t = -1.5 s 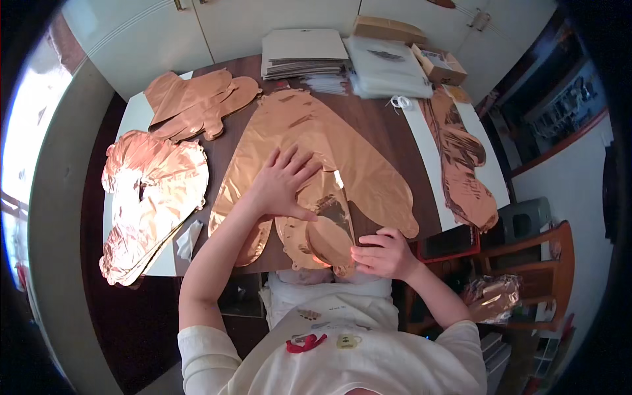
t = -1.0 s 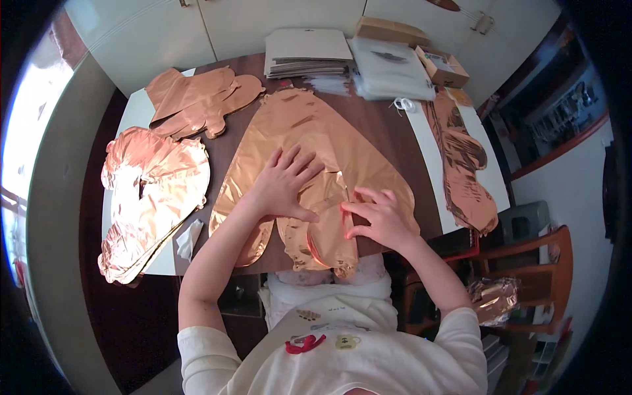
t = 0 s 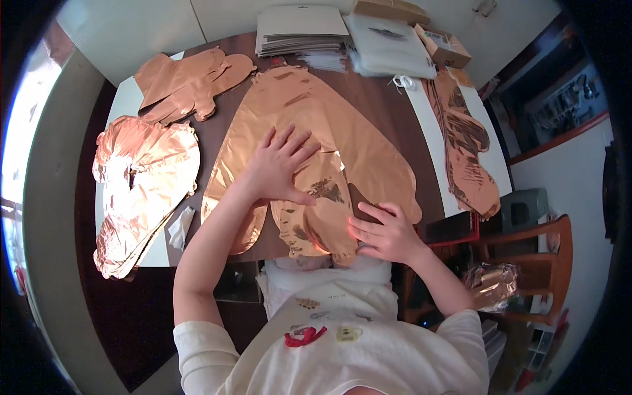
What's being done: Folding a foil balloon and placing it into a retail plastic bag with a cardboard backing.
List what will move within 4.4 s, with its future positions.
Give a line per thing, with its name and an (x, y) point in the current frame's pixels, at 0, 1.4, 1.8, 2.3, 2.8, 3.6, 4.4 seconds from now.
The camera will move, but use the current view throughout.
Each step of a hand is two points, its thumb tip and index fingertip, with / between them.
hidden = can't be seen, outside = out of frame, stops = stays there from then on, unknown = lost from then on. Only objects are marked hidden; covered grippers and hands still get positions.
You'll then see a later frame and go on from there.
large rose-gold foil balloon: (308, 163) (319, 165) (326, 162) (305, 166) stops
left hand: (310, 203)/(315, 141) (309, 210)/(310, 150) (313, 209)/(314, 148) (315, 179)/(313, 145) (317, 155)/(313, 122) (313, 160)/(320, 128) (323, 118)/(309, 105)
right hand: (359, 247)/(352, 231) (386, 209)/(391, 178) (408, 190)/(421, 164) (351, 210)/(349, 187) (313, 225)/(310, 199) (369, 191)/(352, 186) (375, 194)/(357, 192)

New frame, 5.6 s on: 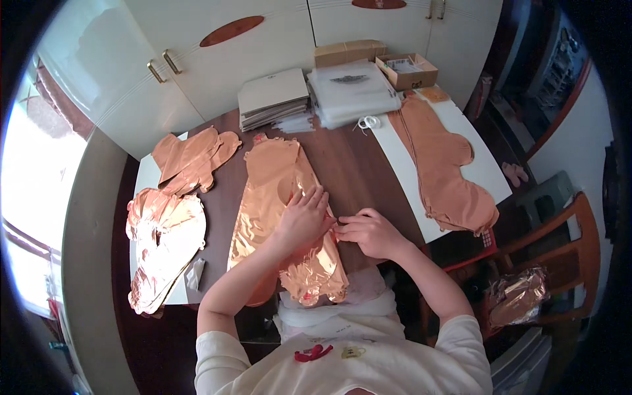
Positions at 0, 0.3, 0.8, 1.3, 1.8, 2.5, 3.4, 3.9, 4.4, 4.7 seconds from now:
left hand: (331, 218)/(323, 191) (330, 212)/(318, 182) (324, 199)/(305, 154) (319, 191)/(306, 151) (326, 224)/(316, 184) unknown
right hand: (349, 236)/(339, 237) (349, 236)/(339, 238) (350, 237)/(340, 238) (352, 236)/(341, 237) (352, 224)/(336, 224) (357, 231)/(342, 234) (360, 237)/(343, 240) unknown

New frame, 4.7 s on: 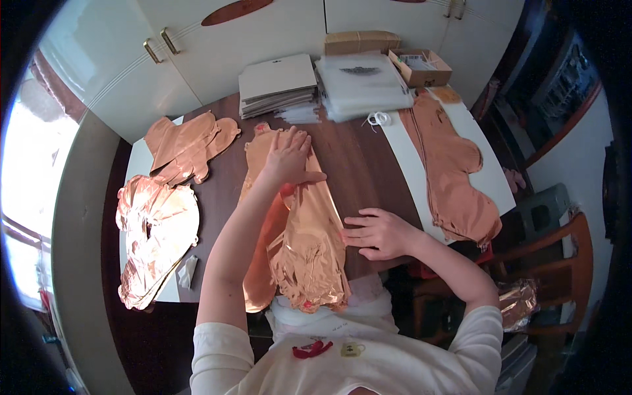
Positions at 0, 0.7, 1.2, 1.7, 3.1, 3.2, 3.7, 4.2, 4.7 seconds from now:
large rose-gold foil balloon: (296, 215) (298, 213) (290, 218) (290, 220) (296, 225) (299, 226) (304, 226) (304, 225) (299, 230)
left hand: (323, 179)/(305, 134) (311, 143)/(298, 105) (270, 201)/(258, 171) (278, 256)/(263, 223) (268, 255)/(267, 229) (273, 255)/(272, 230) (286, 258)/(286, 232) (288, 259)/(287, 233) (233, 292)/(222, 289)
right hand: (360, 249)/(345, 240) (363, 253)/(345, 246) (358, 238)/(345, 222) (316, 220)/(323, 181) (329, 205)/(332, 176) (328, 206)/(331, 176) (325, 211)/(331, 175) (317, 244)/(321, 195) (320, 251)/(316, 204)

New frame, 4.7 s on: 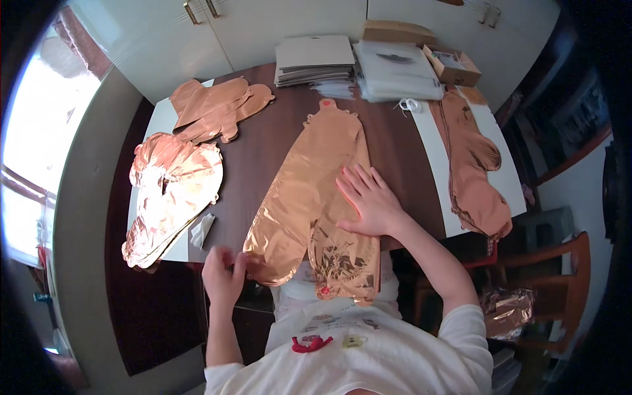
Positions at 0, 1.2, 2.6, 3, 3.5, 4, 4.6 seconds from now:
large rose-gold foil balloon: (321, 199) (339, 196) stops
left hand: (245, 256)/(233, 252) (342, 249)/(340, 226) (312, 183)/(305, 141) unknown
right hand: (339, 223)/(341, 177) (347, 209)/(326, 203) (345, 213)/(333, 206) (348, 214)/(337, 207) stops

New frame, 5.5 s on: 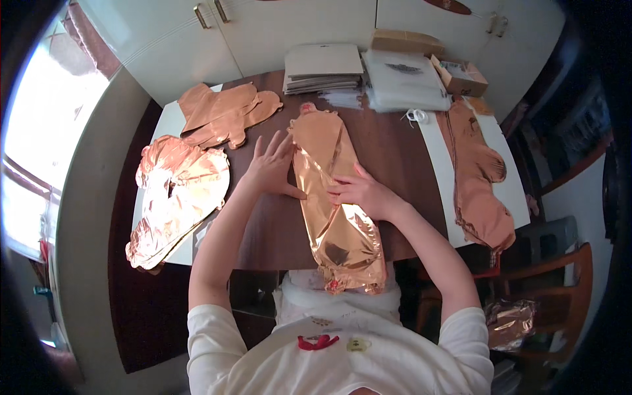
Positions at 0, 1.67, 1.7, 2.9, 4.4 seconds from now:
right hand: (345, 204)/(334, 202) (370, 227)/(355, 225) (374, 230)/(358, 228) (357, 226)/(346, 212) (350, 78)/(352, 77)

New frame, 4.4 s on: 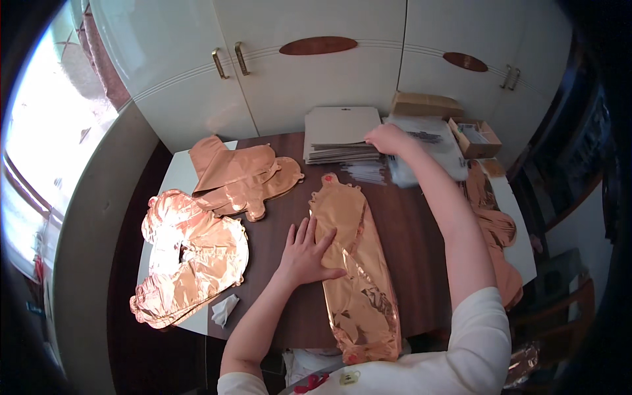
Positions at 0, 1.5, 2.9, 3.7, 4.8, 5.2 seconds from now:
large rose-gold foil balloon: (354, 267) (356, 267) (359, 285) (358, 299) stops
cardboard backing sheet: (343, 125) (353, 126) (349, 242) (348, 256) stops
left hand: (343, 272)/(333, 227) (345, 271)/(335, 225) (329, 271)/(339, 253) (305, 318)/(293, 285) (308, 314)/(297, 281) (328, 336)/(325, 300)
right hand: (371, 144)/(373, 142) (321, 139)/(324, 134) (391, 301)/(381, 289) (412, 293)/(407, 281) (408, 294)/(401, 284) (417, 304)/(407, 292)

